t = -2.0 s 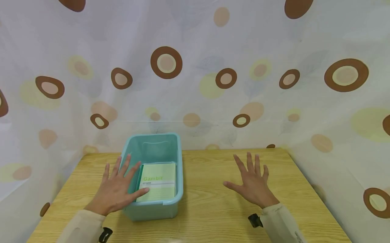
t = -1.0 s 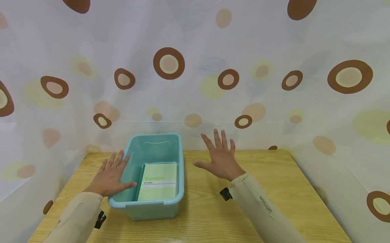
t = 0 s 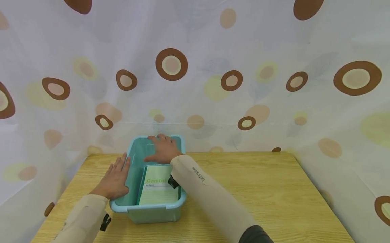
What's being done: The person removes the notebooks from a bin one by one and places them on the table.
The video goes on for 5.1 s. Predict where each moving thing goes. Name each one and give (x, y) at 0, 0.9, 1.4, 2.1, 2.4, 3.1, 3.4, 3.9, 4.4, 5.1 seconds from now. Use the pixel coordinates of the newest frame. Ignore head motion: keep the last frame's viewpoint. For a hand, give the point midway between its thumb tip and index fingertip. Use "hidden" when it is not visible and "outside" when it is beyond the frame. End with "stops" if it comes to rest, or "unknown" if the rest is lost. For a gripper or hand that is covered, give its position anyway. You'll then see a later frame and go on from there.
light green notebook: (160, 185) (160, 185) (160, 185) (158, 184) (158, 184) (158, 182) (158, 181) (159, 179) (156, 168) (172, 136)
right hand: (152, 147) (151, 171) (152, 173) (150, 167) (150, 166) (147, 163) (147, 162) (147, 157) (144, 142) (161, 104)

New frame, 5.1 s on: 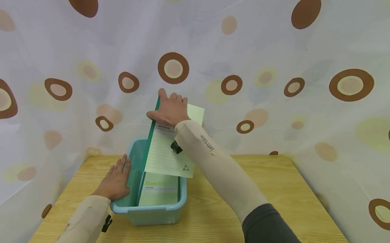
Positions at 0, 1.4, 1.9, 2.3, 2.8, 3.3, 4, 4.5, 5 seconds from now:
light green notebook: (174, 138) (212, 171) (211, 175) stops
right hand: (162, 106) (200, 149) (198, 155) (196, 158) (197, 157) (195, 145) (159, 137) (149, 152) (148, 165)

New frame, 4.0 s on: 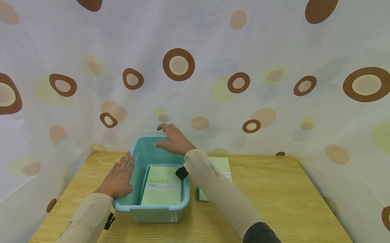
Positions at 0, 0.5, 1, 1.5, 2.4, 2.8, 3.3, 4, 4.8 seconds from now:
light green notebook: (161, 186) (161, 186) (161, 186) (161, 186) (160, 184) (161, 183) (160, 183) (160, 181) (159, 168)
right hand: (163, 136) (153, 150) (151, 163) (153, 174) (151, 164) (151, 162) (151, 163) (151, 159) (148, 140)

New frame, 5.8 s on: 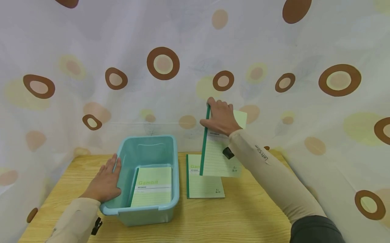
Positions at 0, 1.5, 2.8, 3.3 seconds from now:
light green notebook: (222, 142) (241, 172) (238, 173) (238, 173)
right hand: (209, 115) (224, 150) (220, 153) (216, 148)

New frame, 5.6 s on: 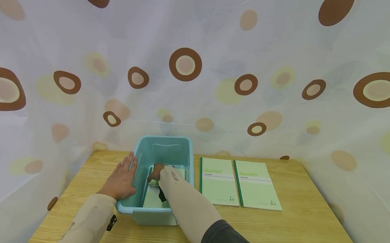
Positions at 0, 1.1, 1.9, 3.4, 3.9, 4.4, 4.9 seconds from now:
light green notebook: (163, 188) (163, 185) (163, 184) (182, 149) (225, 175) (228, 210) (224, 219)

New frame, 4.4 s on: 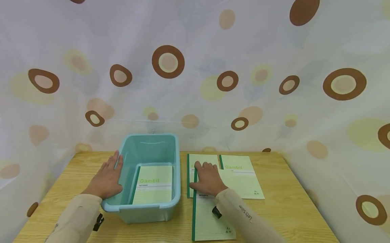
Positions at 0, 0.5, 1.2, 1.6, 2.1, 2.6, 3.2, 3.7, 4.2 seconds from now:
light green notebook: (214, 202) (211, 211) stops
right hand: (198, 175) (194, 183) (193, 184) (193, 183) (191, 164) (162, 139) (141, 149) (144, 162) unknown

